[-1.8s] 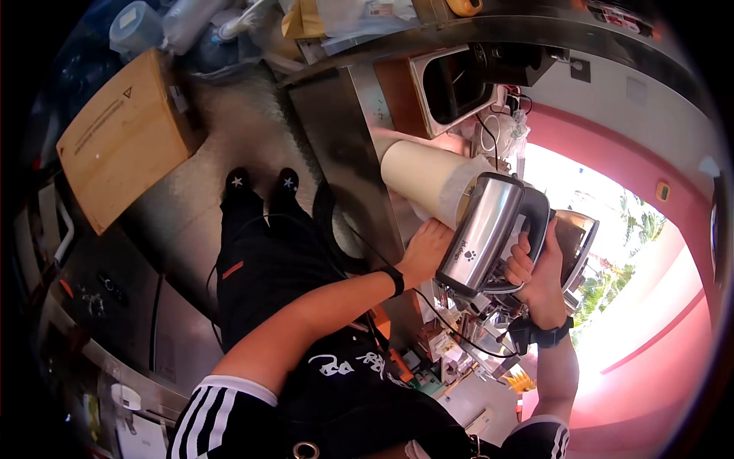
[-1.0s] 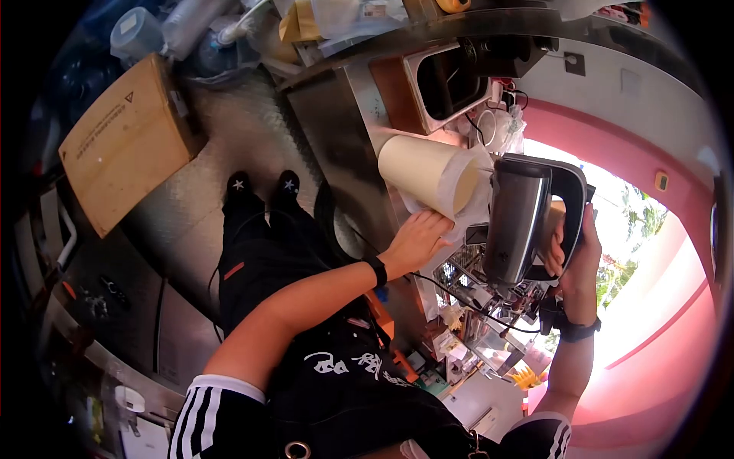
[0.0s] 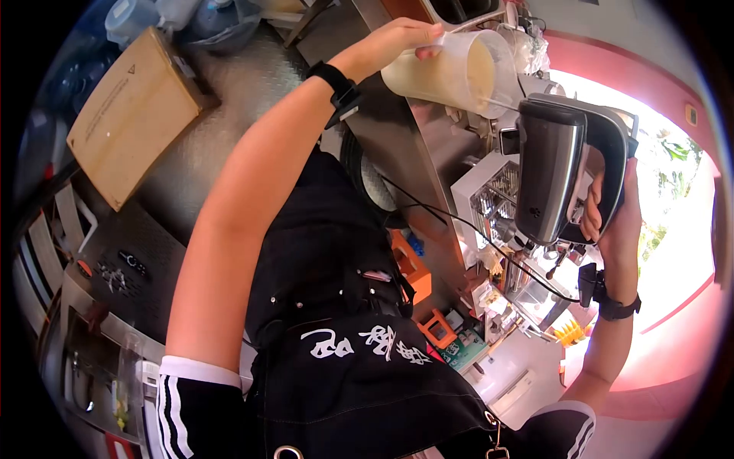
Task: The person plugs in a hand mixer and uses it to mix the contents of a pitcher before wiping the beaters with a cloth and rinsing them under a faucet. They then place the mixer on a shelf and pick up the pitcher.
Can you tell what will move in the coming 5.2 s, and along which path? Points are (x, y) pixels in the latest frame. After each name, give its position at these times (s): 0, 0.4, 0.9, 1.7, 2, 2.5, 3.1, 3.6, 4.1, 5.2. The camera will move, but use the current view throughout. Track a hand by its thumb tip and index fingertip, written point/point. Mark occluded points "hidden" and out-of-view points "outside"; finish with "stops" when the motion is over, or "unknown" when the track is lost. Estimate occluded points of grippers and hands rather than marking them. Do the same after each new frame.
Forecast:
silver and black hand mixer: (562, 170) (538, 174) (569, 185) (539, 144) (540, 135) (531, 137) (536, 141) (548, 124) (549, 123) hidden
plastic pitcher of cream mixture: (450, 73) (446, 85) (473, 96) (449, 91) (447, 85) (446, 89) (439, 87) (454, 73) (458, 68) hidden
left hand: (442, 26)/(433, 52) (437, 40)/(442, 64) (432, 83)/(431, 98) (442, 147)/(439, 131) (444, 142)/(440, 127) (457, 157)/(450, 137) (444, 161)/(437, 138) (458, 142)/(447, 118) (459, 137)/(449, 113) unknown
right hand: (635, 154)/(603, 192) (616, 155)/(583, 192) (623, 159)/(595, 187) (595, 131)/(567, 165) (603, 132)/(574, 165) (600, 131)/(571, 163) (598, 131)/(574, 161) (606, 124)/(582, 152) (607, 124)/(583, 157) unknown

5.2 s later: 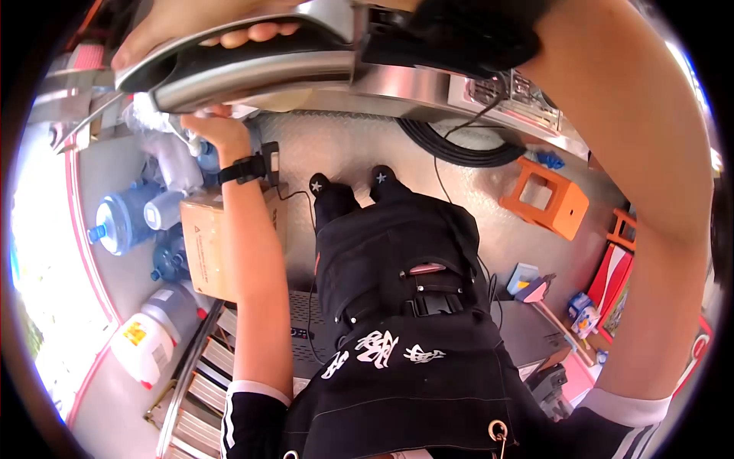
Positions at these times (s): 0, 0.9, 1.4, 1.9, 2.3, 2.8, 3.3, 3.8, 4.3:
silver and black hand mixer: hidden (201, 57) (223, 30) (298, 15) (339, 26) (291, 38) (340, 12) (305, 53) (271, 64)
plastic pitcher of cream mixture: hidden (275, 91) (294, 55) (312, 53) (325, 60) (363, 65) (380, 67) (360, 71) (312, 73)

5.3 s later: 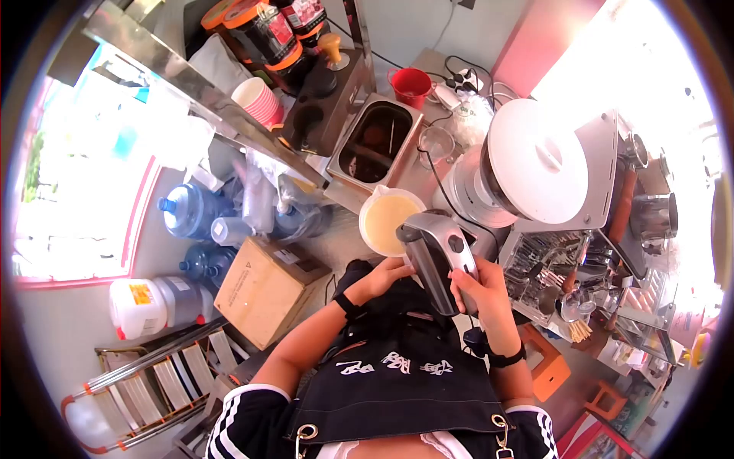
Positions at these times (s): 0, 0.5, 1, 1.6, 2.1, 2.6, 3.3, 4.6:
silver and black hand mixer: (437, 257) (426, 240) (423, 230) (437, 228) (435, 223) (427, 214) (429, 222) (460, 243)
plastic pitcher of cream mixture: (390, 220) (394, 220) (414, 198) (412, 188) stops
black power cord with plug: (450, 197) (450, 197) (450, 197) (450, 197) (473, 71) (467, 65) (501, 40) (523, 87)
left hand: (412, 264)/(422, 262) (390, 266)/(396, 272) (401, 239)/(414, 239) (438, 82)/(434, 79) (468, 76)/(462, 69) (469, 72)/(468, 74) (489, 8)/(483, 6) (560, 17)/(515, 15)
right hand: (454, 267)/(450, 270) (434, 270)/(437, 274) (421, 264)/(427, 272) (441, 255)/(442, 261) (431, 250)/(436, 256) (421, 241)/(426, 246) (426, 246)/(431, 248) (459, 264)/(552, 225)

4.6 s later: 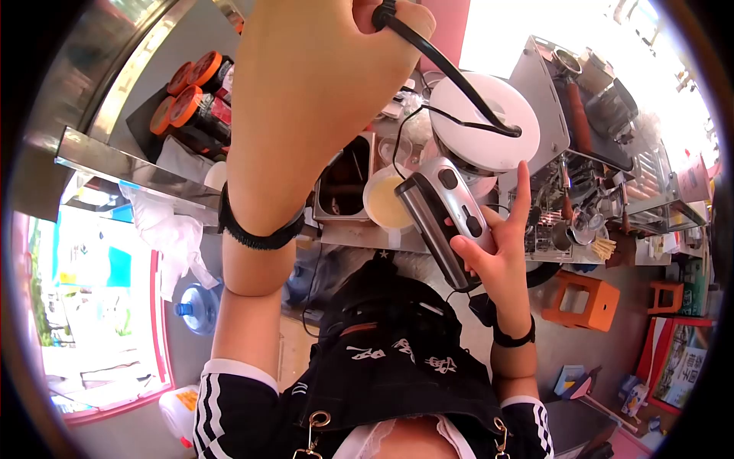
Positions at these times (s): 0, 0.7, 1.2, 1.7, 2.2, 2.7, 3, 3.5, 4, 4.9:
silver and black hand mixer: (445, 220) (502, 249) (494, 259) (457, 282) (488, 302) (369, 451) outside outside outside outside
plastic pitcher of cream mixture: (389, 199) (389, 199) (397, 200) (397, 209) (377, 288) outside outside outside outside outside
black power cord with plug: (442, 67) (470, 102) (469, 118) (441, 174) (396, 215) (292, 414) outside outside outside outside
left hand: (411, 7)/(384, 24) (479, 341)/(474, 334) (403, 234)/(398, 229) (387, 236)/(387, 251) (373, 324)/(387, 326) outside outside outside outside outside
right hand: (450, 236)/(516, 166) (583, 233)/(569, 189) (578, 261)/(571, 212) (521, 289)/(518, 253) (559, 292)/(534, 265) outside/(349, 446) outside outside outside outside

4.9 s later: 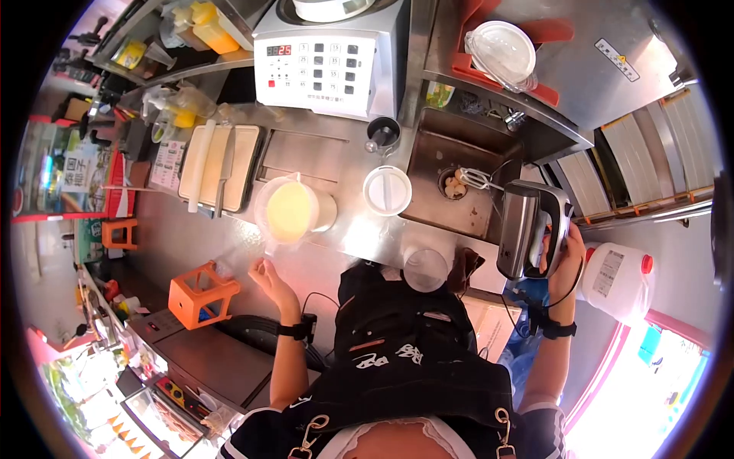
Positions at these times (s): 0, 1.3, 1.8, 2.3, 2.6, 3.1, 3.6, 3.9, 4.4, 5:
silver and black hand mixer: (531, 229) (505, 255) (523, 252) (518, 217) (506, 212) (487, 224) (488, 228) (493, 215) (486, 193) (487, 168)
black power cord with plug: (500, 172) (481, 196) (526, 187) (548, 233) (529, 202) (515, 293) (476, 306) (475, 240) (468, 225) (480, 217)
clear plastic cup: (424, 267) (221, 203) (231, 201) hidden hidden hidden hidden hidden hidden hidden
left hand: (277, 256)/(269, 252) (234, 206)/(201, 196) (269, 263)/(253, 256) (523, 265)/(513, 234) (514, 232)/(509, 222) (498, 217)/(491, 201) (496, 226)/(493, 213) (485, 221)/(488, 201) (489, 201)/(486, 190) (486, 187)/(475, 173)
right hand: (570, 231)/(556, 218) (550, 268)/(536, 260) (557, 264)/(548, 253) (530, 244)/(529, 230) (506, 261)/(525, 237) (534, 325)/(533, 299) (532, 275)/(534, 262) (503, 210)/(506, 203) (519, 136)/(517, 131) (489, 127)/(484, 123)

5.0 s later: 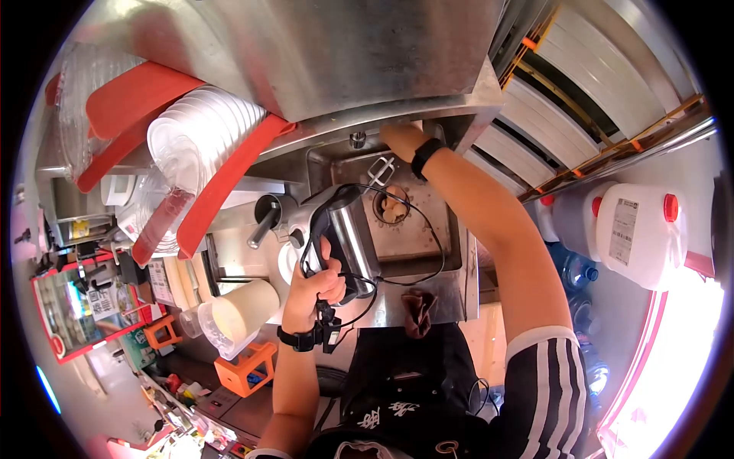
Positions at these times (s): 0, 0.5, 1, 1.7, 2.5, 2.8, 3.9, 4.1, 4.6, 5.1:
silver and black hand mixer: (336, 239) (335, 242) (340, 229) (349, 206) (349, 233) (342, 253) (317, 265) (329, 245) (339, 225) (329, 216)
black power cord with plug: (338, 312) (339, 319) (353, 284) (351, 270) (355, 316) (355, 340) (323, 345) (332, 327) (339, 308) (335, 295)
dark brown cloth: (417, 311) (417, 311) (417, 311) (417, 311) (416, 299) (415, 299) (413, 300) (416, 298) (425, 291) (365, 226)
left hand: (335, 272)/(325, 253) (336, 275)/(324, 257) (356, 262)/(338, 237) (329, 220)/(330, 197) (307, 252)/(302, 237) (303, 288)/(299, 266) (297, 325)/(285, 294) (315, 304)/(303, 274) (318, 271)/(304, 244) (320, 252)/(304, 232)
right hand: (390, 129)/(385, 124) (389, 116)/(388, 110) (383, 250)/(381, 242) (439, 235)/(438, 227) (409, 321)/(406, 307) (413, 322)/(409, 309) (423, 313)/(410, 305) (426, 312)/(413, 304) (438, 293)/(424, 263) (381, 225)/(363, 195)

